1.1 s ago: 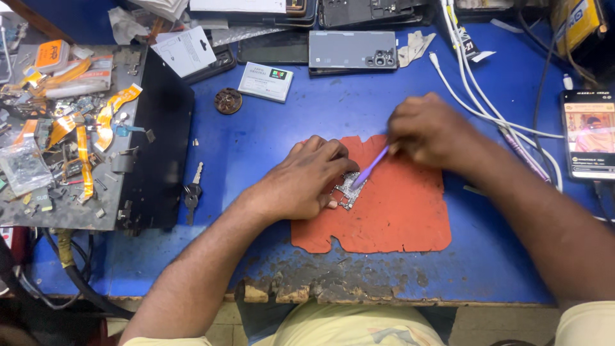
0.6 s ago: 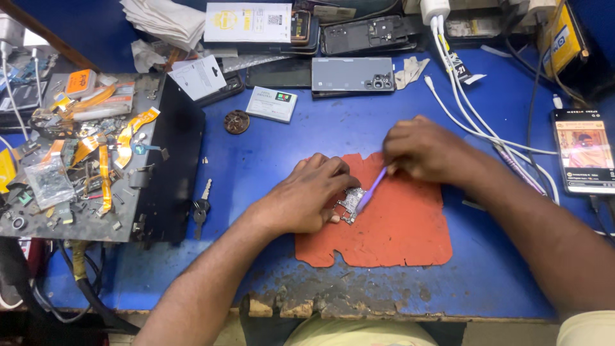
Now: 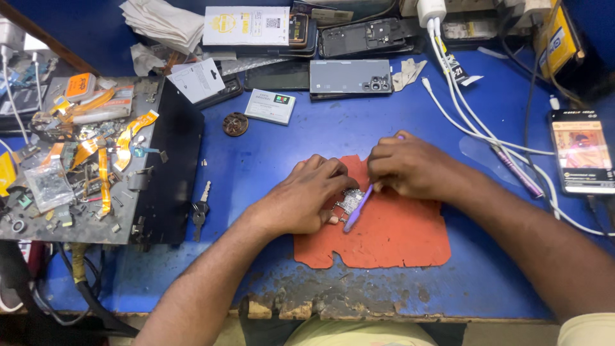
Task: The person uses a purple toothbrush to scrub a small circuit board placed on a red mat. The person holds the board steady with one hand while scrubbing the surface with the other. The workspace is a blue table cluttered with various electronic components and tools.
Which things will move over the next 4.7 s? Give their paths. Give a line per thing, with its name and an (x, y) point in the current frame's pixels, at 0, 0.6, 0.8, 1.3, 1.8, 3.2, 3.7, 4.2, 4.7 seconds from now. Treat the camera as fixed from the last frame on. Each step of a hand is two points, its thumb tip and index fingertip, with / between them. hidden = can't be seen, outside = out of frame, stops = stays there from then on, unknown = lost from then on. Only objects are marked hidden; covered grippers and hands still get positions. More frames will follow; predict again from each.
purple toothbrush: (366, 197) (369, 195) (380, 182) (362, 200) (374, 177) (392, 143) (398, 137) stops
right hand: (392, 183)/(388, 181) (392, 183)/(389, 181) (395, 174)/(394, 172) (386, 187)/(382, 187) (390, 171)/(387, 168) (399, 141)/(397, 132) (508, 78)/(501, 75) (545, 164)/outside (535, 161)/(607, 138)

